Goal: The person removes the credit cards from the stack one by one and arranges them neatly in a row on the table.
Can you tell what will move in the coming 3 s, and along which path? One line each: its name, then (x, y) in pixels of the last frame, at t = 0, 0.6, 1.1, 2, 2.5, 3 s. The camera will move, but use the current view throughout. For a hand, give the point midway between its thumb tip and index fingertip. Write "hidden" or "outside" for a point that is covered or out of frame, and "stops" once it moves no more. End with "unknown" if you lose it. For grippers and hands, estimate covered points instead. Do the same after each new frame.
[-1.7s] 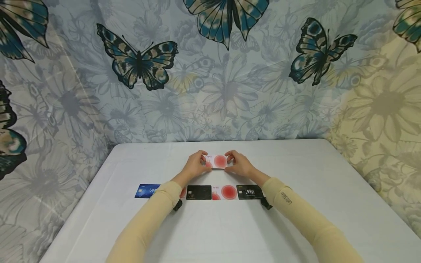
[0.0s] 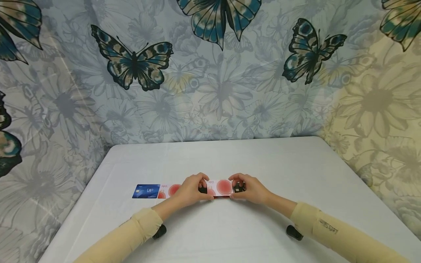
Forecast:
pink and white card with red circles: (220, 188) (224, 191) (235, 192) (265, 189) (271, 188) (271, 188)
left hand: (217, 190) (221, 194) (231, 195) (262, 192) (268, 190) (267, 190)
right hand: (235, 189) (240, 192) (251, 193) (281, 189) (287, 188) (286, 188)

